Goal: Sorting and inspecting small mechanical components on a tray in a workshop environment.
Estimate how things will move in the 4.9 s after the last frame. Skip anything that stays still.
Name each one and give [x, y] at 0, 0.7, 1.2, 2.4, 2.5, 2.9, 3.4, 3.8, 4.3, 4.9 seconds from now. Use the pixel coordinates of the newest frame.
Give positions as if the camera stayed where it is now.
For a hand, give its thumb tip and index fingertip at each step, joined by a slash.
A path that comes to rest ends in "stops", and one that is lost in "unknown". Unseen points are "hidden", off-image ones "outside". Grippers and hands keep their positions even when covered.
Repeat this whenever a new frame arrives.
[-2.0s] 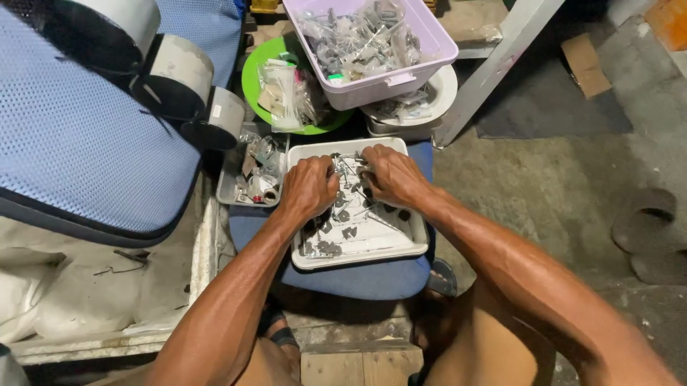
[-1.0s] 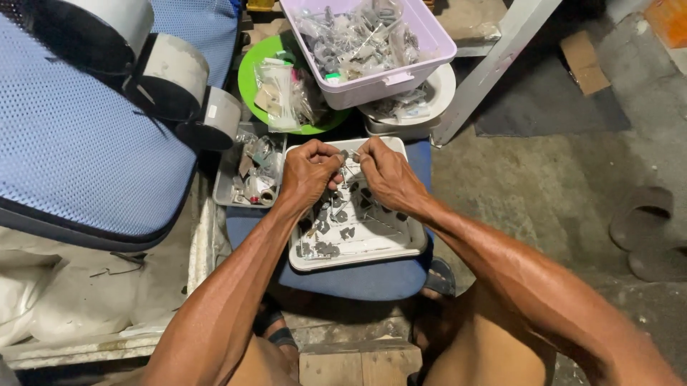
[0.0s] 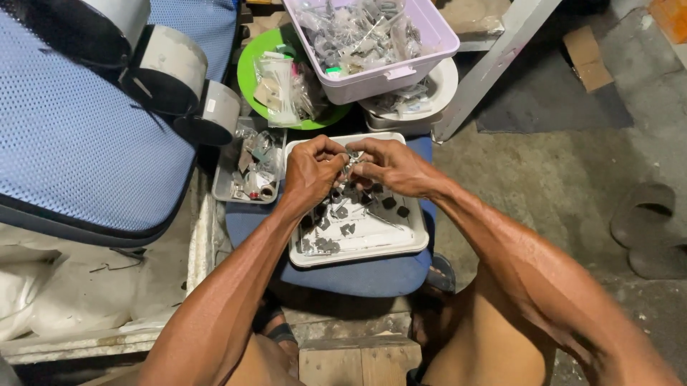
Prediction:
metal roofing nail: hidden hidden hidden [378, 162] [373, 154] [358, 159] [364, 161] hidden hidden hidden
left hand: [345, 157]/[347, 153] [321, 188]/[329, 187] [314, 181]/[321, 176] [364, 186]/[364, 188] [358, 165]/[362, 166] [343, 160]/[346, 155] [359, 162]/[365, 158] [347, 156]/[353, 150] [324, 182]/[326, 181] [347, 176]/[346, 167]
right hand: [361, 171]/[342, 151] [364, 190]/[356, 179] [356, 198]/[347, 191] [386, 161]/[382, 157] [388, 157]/[378, 155] [374, 163]/[364, 161] [369, 165]/[362, 152] [380, 152]/[374, 131] [381, 192]/[378, 181] [359, 171]/[357, 167]

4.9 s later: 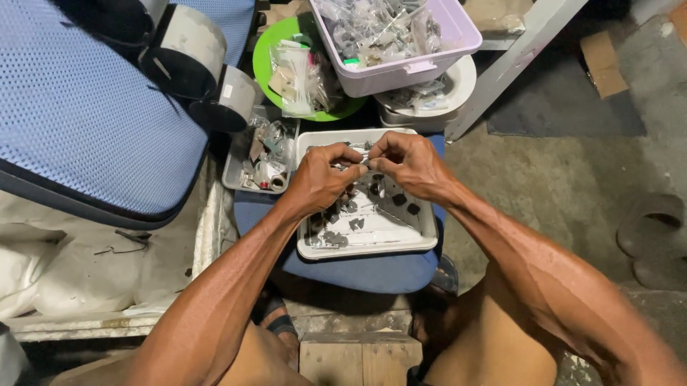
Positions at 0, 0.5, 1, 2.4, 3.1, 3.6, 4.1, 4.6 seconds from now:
metal roofing nail: [365, 160] [333, 156] [346, 161] hidden hidden hidden hidden hidden
metal roofing nail: hidden hidden hidden hidden [405, 162] [418, 146] [386, 159] [383, 161]
left hand: [360, 169]/[360, 159] [330, 152]/[330, 148] [336, 156]/[337, 151] [329, 168]/[336, 166] [373, 197]/[377, 199] [393, 202]/[392, 203] [365, 159]/[367, 152] [364, 160]/[370, 156]
right hand: [373, 164]/[371, 159] [347, 212]/[342, 208] [365, 170]/[355, 163] [389, 174]/[383, 168] [405, 167]/[414, 159] [422, 152]/[418, 143] [398, 166]/[390, 158] [390, 166]/[384, 156]

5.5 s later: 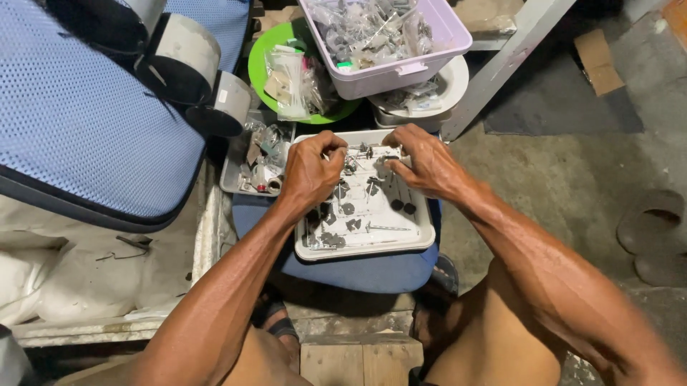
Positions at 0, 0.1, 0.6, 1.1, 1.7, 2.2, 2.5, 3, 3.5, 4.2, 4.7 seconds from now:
metal roofing nail: hidden hidden hidden hidden hidden hidden hidden hidden [384, 170] [387, 164] [365, 165]
left hand: [339, 152]/[347, 149] [327, 152]/[336, 147] [319, 160]/[328, 153] [343, 173]/[350, 165] [352, 170]/[350, 162] [352, 159]/[354, 157] [345, 167]/[346, 167] [338, 183]/[334, 182] [359, 206]/[364, 205] [377, 197]/[374, 200] [350, 164]/[354, 160]
right hand: [389, 166]/[389, 149] [388, 164]/[386, 151] [377, 189]/[360, 186] [373, 176]/[367, 169] [369, 160]/[368, 158] [358, 164]/[351, 140] [362, 172]/[365, 162] [367, 202]/[366, 193] [387, 171]/[382, 170] [395, 163]/[385, 161] [377, 170]/[367, 166]

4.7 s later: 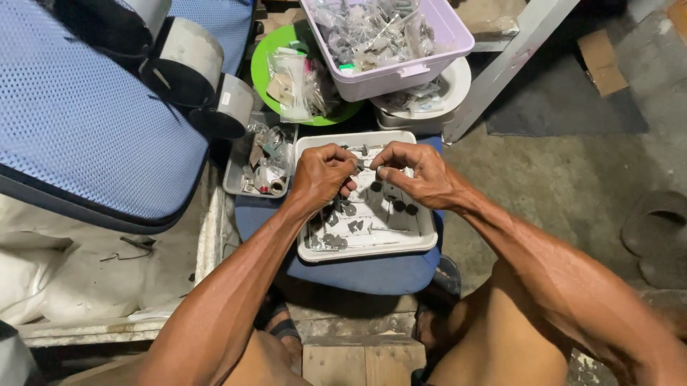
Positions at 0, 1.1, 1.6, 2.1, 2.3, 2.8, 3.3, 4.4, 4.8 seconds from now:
metal roofing nail: [368, 166] [385, 165] hidden hidden hidden hidden hidden hidden hidden
metal roofing nail: hidden hidden hidden [374, 165] [376, 161] [375, 165] [374, 179] [395, 166] [417, 166]
left hand: [354, 166]/[357, 161] [344, 162]/[348, 162] [356, 181]/[356, 181] [361, 176]/[368, 171] [362, 173]/[365, 171] [361, 169]/[369, 175] [366, 181]/[369, 186] [374, 193]/[375, 183] [376, 186]/[368, 191]
right hand: [381, 171]/[371, 167] [395, 174]/[385, 164] [403, 179]/[391, 173] [380, 167]/[381, 153] [385, 159]/[382, 150] [384, 161]/[381, 156] [375, 182]/[372, 173] [403, 170]/[406, 163] [423, 171]/[416, 165]

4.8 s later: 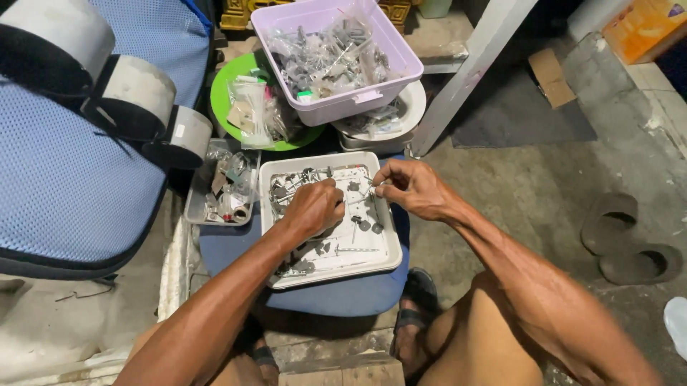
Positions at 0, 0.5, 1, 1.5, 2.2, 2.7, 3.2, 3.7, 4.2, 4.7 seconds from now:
metal roofing nail: [377, 186] [326, 185] [323, 186] hidden hidden hidden hidden hidden hidden hidden
metal roofing nail: hidden hidden hidden hidden hidden hidden hidden hidden [337, 185] [348, 172]
left hand: [342, 206]/[336, 210] [313, 181]/[316, 178] [314, 190]/[323, 186] [315, 207]/[317, 207] [322, 201]/[320, 201] [314, 205]/[314, 206] [283, 214]/[288, 215] [299, 223]/[291, 227] [323, 214]/[320, 213] [328, 193]/[334, 196]
right hand: [382, 190]/[376, 185] [338, 193]/[327, 183] [327, 197]/[320, 178] [359, 191]/[355, 191] [380, 208]/[373, 199] [354, 200]/[350, 194] [325, 229]/[323, 228] [348, 210]/[338, 204] [354, 201]/[335, 186] [348, 179]/[346, 165]

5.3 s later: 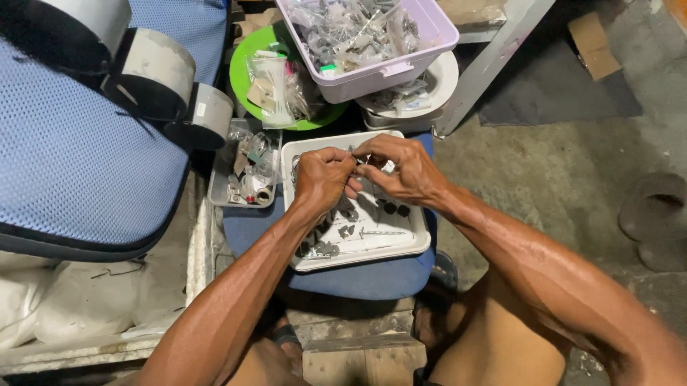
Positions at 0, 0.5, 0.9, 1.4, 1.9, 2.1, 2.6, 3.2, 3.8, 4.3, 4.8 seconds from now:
left hand: [352, 159]/[356, 161] [320, 184]/[329, 180] [362, 219]/[364, 214] [304, 190]/[310, 179] [350, 213]/[362, 205] [357, 218]/[367, 204] [351, 209]/[361, 198] [304, 187]/[310, 187] [322, 200]/[322, 194] [319, 202]/[319, 202] [325, 208]/[321, 207]
right hand: [358, 167]/[354, 158] [373, 166]/[369, 157] [370, 178]/[356, 176] [376, 202]/[371, 202] [375, 190]/[372, 184] [372, 194]/[367, 195] [383, 201]/[375, 199] [373, 171]/[372, 162] [358, 190]/[356, 188] [356, 191]/[351, 190] [351, 193]/[350, 191]

